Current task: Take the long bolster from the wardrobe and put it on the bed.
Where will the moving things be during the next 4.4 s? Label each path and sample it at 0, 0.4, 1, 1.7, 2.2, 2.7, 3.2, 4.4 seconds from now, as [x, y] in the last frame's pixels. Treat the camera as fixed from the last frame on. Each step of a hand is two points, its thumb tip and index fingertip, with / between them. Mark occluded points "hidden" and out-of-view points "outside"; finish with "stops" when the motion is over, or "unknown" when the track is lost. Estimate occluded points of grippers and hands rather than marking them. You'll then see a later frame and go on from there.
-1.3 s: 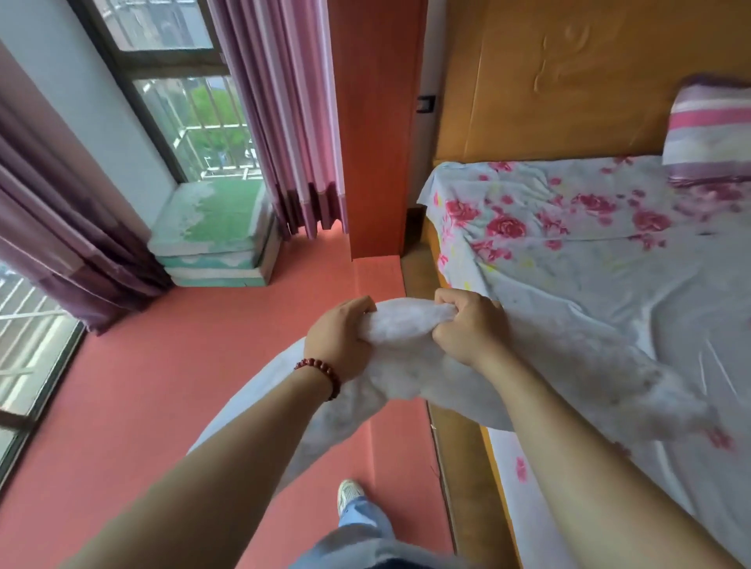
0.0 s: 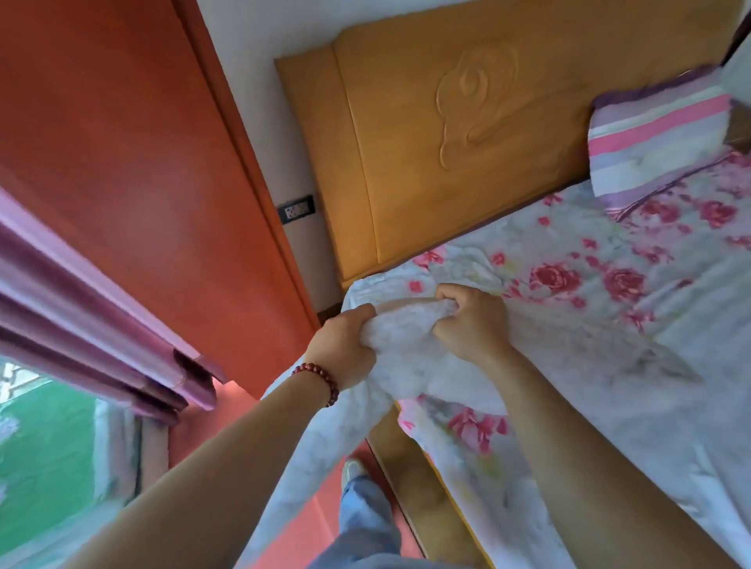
long white bolster pillow: [419, 358] [439, 269] [509, 232] [492, 229] [481, 224] [498, 194] [493, 186] [486, 202]
left hand: [355, 348]/[377, 336] [401, 256]/[415, 250] [468, 218]/[483, 209] [472, 226]/[466, 207] [455, 242]/[464, 205] [473, 186]/[485, 164] [485, 169]/[490, 148] [477, 191]/[472, 188]
right hand: [449, 325]/[444, 319] [474, 254]/[474, 244] [534, 217]/[527, 201] [503, 214]/[523, 234] [498, 217]/[497, 224] [529, 172]/[527, 172] [519, 153]/[528, 158] [504, 179]/[520, 191]

